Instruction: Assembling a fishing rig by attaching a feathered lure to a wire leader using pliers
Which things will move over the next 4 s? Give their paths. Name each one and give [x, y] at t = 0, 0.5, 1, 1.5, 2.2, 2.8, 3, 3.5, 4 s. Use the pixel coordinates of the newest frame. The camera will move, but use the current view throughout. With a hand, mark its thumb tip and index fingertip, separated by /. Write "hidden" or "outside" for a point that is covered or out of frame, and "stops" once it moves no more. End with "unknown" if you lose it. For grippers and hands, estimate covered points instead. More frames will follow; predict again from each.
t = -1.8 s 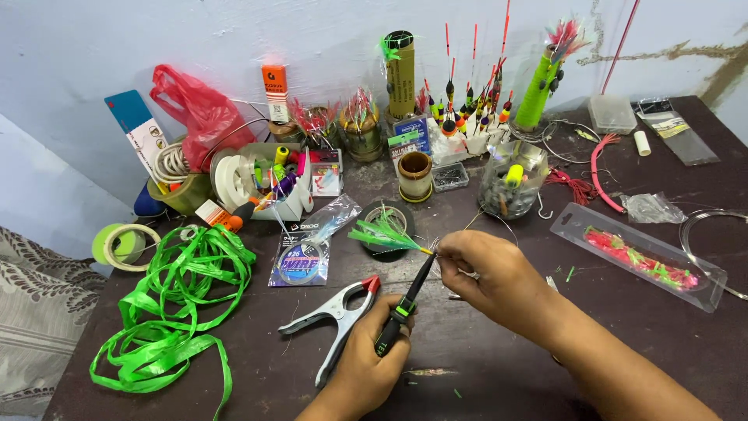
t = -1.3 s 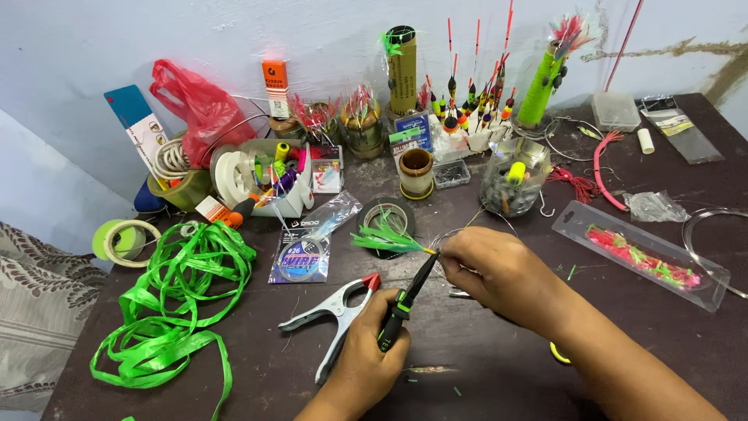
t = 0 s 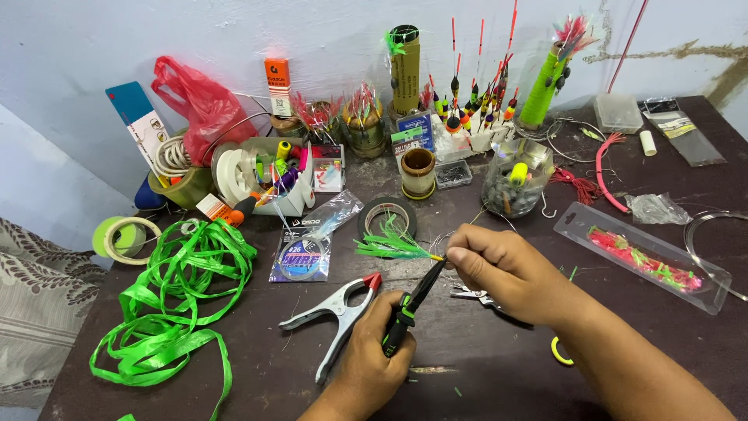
black and green needle-nose pliers: [407, 311] [404, 310] [402, 305] [404, 306] [398, 301] [391, 305] [397, 308] stops
green feathered fishing lure: [399, 248] [396, 248] [386, 243] [387, 243] [389, 249] [391, 272] [388, 250] [393, 236] [392, 233]
left hand: [402, 339]/[410, 313] [402, 336]/[408, 308] [403, 333]/[405, 302] [403, 335]/[408, 303] [398, 324]/[399, 290] [392, 320]/[387, 284] [396, 332]/[404, 307] [403, 332]/[414, 322] [402, 326]/[412, 314]
right hand: [451, 253]/[462, 276] [445, 246]/[455, 265] [445, 268]/[445, 225] [441, 257]/[441, 255] [435, 260]/[437, 263] [435, 272]/[439, 277] [444, 276]/[445, 273] [442, 258]/[448, 255] [441, 260]/[442, 252]

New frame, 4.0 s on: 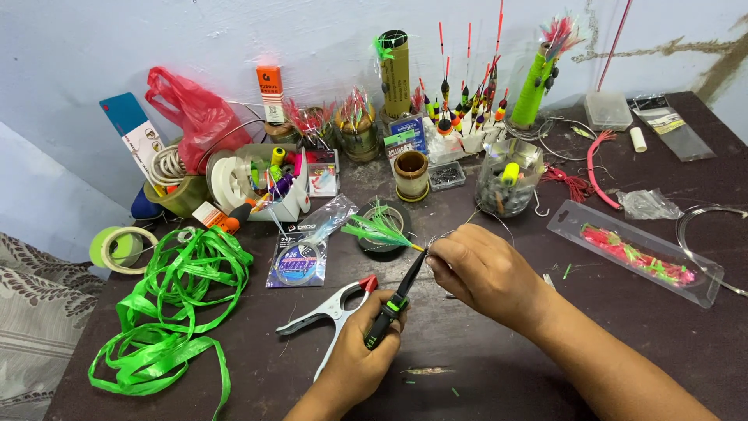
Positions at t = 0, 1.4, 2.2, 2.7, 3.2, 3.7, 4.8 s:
black and green needle-nose pliers: [394, 304] [393, 320] [394, 306] stops
green feathered fishing lure: [383, 235] [393, 293] [373, 247] [375, 246] [376, 246] [378, 253] [379, 241]
left hand: [396, 327]/[407, 315] [398, 331]/[393, 296] [397, 333]/[399, 302] [398, 332]/[399, 307] [398, 332]/[400, 306] [396, 332]/[395, 300] [398, 331]/[407, 322]
right hand: [432, 261]/[433, 252] [436, 276]/[447, 294] [434, 271]/[432, 237] [427, 257]/[430, 257] [428, 260]/[428, 255] [428, 264]/[425, 260] [432, 270]/[433, 270]

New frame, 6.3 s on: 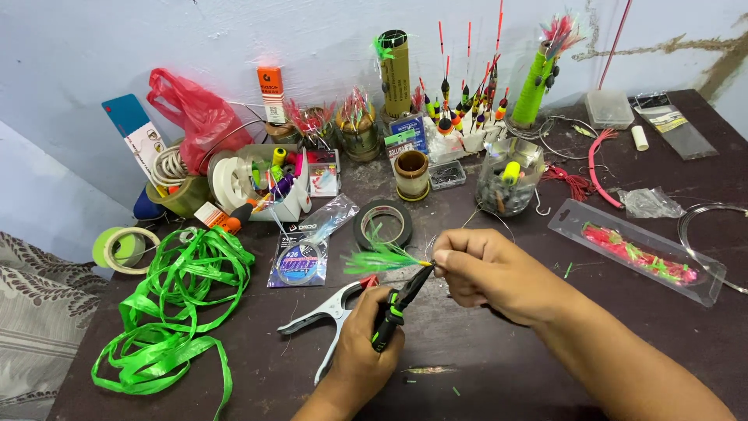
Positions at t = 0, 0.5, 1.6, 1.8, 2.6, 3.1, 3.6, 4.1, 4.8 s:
green feathered fishing lure: [386, 261] [387, 255] [379, 239] [378, 240] [394, 277] [383, 242] [386, 237] [383, 235] [380, 257]
left hand: [391, 333]/[397, 303] [393, 329]/[397, 298] [407, 330]/[412, 312] [406, 333]/[410, 312] [391, 314]/[386, 281] [389, 326]/[402, 305] [392, 329]/[405, 318] [391, 324]/[401, 315] [390, 333]/[401, 302]
right hand: [436, 255]/[449, 272] [446, 255]/[446, 266] [429, 251]/[428, 249] [429, 250]/[428, 250] [431, 267]/[435, 278] [434, 272]/[435, 273] [435, 263]/[435, 259] [431, 264]/[433, 260] [436, 279]/[437, 279]

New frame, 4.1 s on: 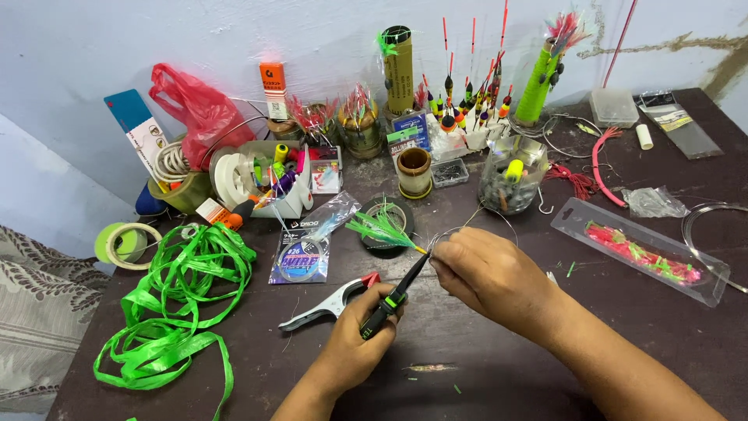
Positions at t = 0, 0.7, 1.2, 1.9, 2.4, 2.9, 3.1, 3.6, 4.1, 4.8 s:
black and green needle-nose pliers: [392, 301] [394, 307] [392, 317] [395, 301] [400, 303] [399, 303] [398, 302] [391, 302] stops
green feathered fishing lure: [386, 233] [382, 255] [390, 293] [378, 242] [381, 240] [380, 240] [381, 240] [392, 270] [377, 249] [382, 244]
left hand: [392, 321]/[403, 312] [391, 331]/[403, 300] [397, 321]/[401, 296] [400, 327]/[404, 297] [403, 327]/[406, 307] [402, 325]/[405, 306] [402, 324]/[406, 306] [394, 312]/[391, 277] [384, 324]/[396, 294] [388, 329]/[400, 309]
right hand: [434, 262]/[435, 258] [439, 277]/[440, 277] [437, 273]/[447, 295] [438, 272]/[443, 238] [435, 252]/[439, 252] [432, 254]/[437, 252] [434, 252]/[437, 255] [435, 266]/[441, 278] [436, 278]/[437, 281] [434, 280]/[438, 277]

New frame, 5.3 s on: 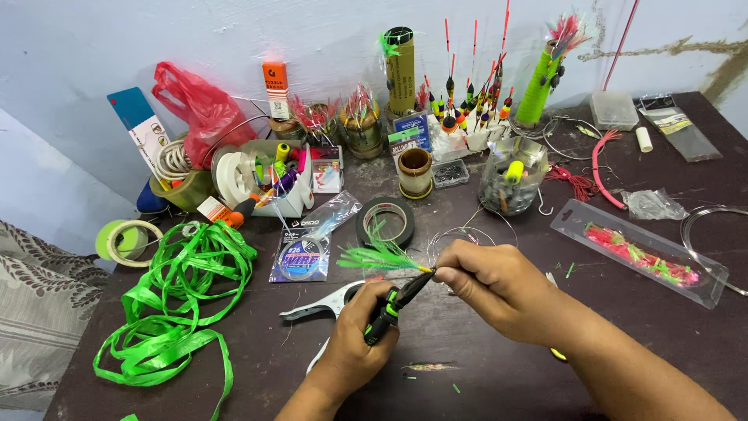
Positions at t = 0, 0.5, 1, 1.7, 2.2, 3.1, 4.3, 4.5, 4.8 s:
green feathered fishing lure: [385, 258] [394, 293] [385, 256] [385, 234] [391, 256] [388, 231] stops
left hand: [390, 325]/[398, 300] [392, 315]/[388, 290] [389, 322]/[389, 284] [399, 329]/[405, 304] [395, 321]/[391, 281] [389, 325]/[401, 309] stops
right hand: [440, 278]/[444, 285] [439, 266]/[447, 293] [452, 253]/[432, 238] [436, 251]/[438, 254] [433, 258]/[439, 272] [439, 259]/[441, 264] [440, 263]/[444, 261] [441, 265]/[446, 261] [442, 269]/[443, 261]

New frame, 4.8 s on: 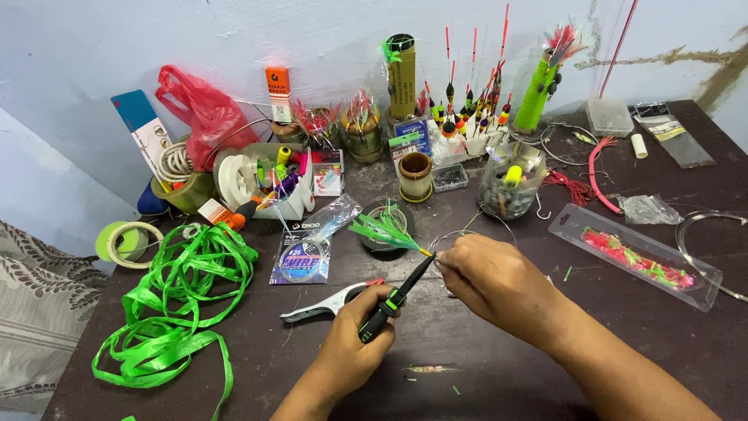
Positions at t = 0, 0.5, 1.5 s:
left hand: [387, 329]/[399, 311] [386, 330]/[397, 304] [390, 324]/[397, 292]
right hand: [443, 270]/[444, 262] [444, 267]/[450, 275] [445, 265]/[440, 234]

